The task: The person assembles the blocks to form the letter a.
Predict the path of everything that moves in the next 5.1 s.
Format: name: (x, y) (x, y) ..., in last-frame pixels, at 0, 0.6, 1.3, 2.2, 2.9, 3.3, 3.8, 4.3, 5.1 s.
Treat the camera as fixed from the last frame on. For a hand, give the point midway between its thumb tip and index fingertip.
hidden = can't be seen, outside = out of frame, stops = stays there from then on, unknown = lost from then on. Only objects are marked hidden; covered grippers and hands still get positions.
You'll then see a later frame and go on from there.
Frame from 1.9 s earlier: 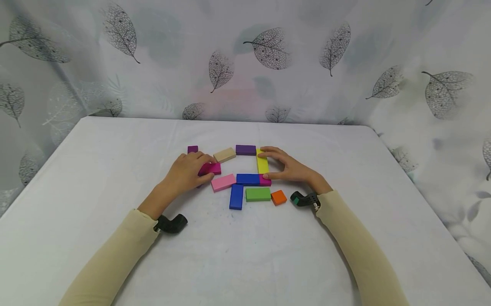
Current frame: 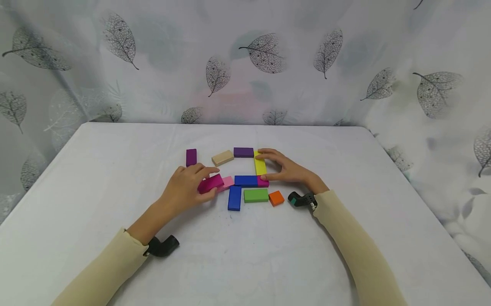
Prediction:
long magenta block: (210, 184) (203, 191) (199, 199) (202, 203) (204, 204) (206, 204) (206, 204) (207, 209) (207, 209)
left hand: (218, 181) (209, 190) (206, 200) (203, 206) (208, 207) (209, 207) (210, 207) (214, 199) (232, 197)

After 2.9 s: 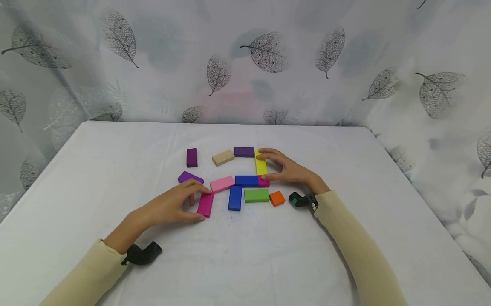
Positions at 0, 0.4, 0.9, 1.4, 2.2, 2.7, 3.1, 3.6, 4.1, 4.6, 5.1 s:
blue rectangular block: (235, 198) (235, 198) (235, 198) (235, 198) (235, 198) (235, 199) (238, 204) (237, 212) (235, 218) (231, 221) (229, 223)
left hand: (208, 207) (210, 207) (211, 207) (214, 199) (232, 197) (236, 199) (239, 206) (243, 214) (242, 220) (237, 220) (226, 225)

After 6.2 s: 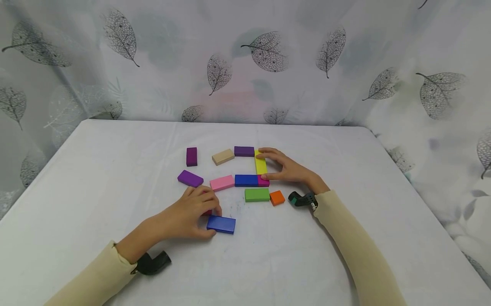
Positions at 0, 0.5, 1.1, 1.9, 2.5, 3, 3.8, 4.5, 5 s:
bright violet rectangular block: (190, 178) (190, 178) (190, 178) (191, 179) (190, 181) (189, 182) (192, 180) (207, 185) (220, 192)
left hand: (218, 226) (218, 227) (215, 206) (194, 179) (193, 181) (192, 182) (195, 181) (209, 186) (222, 192)

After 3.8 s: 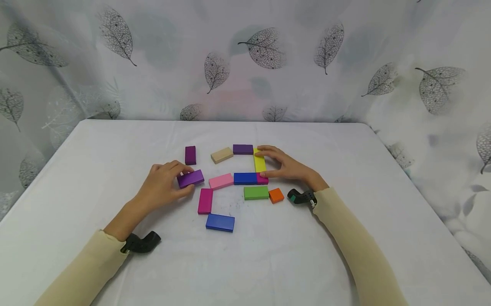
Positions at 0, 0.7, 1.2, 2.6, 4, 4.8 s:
bright violet rectangular block: (190, 178) (205, 183) (218, 191) (249, 215) (249, 225) (249, 226)
left hand: (194, 180) (208, 185) (221, 191) (253, 218) (255, 227) (261, 211)

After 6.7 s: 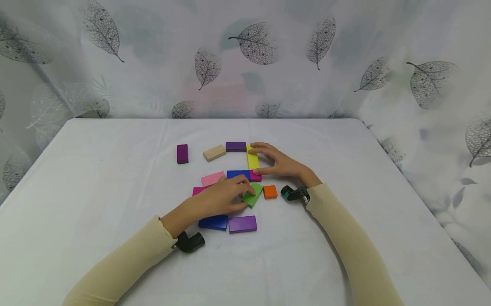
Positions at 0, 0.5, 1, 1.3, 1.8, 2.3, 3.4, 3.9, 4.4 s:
left hand: (253, 201) (256, 201) (257, 202) (259, 201) (261, 200) (261, 199) (276, 191) stops

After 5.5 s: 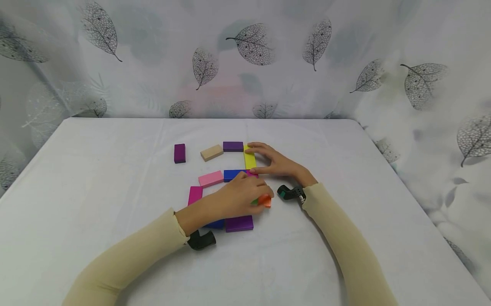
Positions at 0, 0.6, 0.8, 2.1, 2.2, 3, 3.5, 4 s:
small orange square block: (265, 201) (259, 210) stops
left hand: (270, 203) (265, 213) (264, 215) (260, 212) (260, 212) (244, 201) (231, 183) (216, 170)

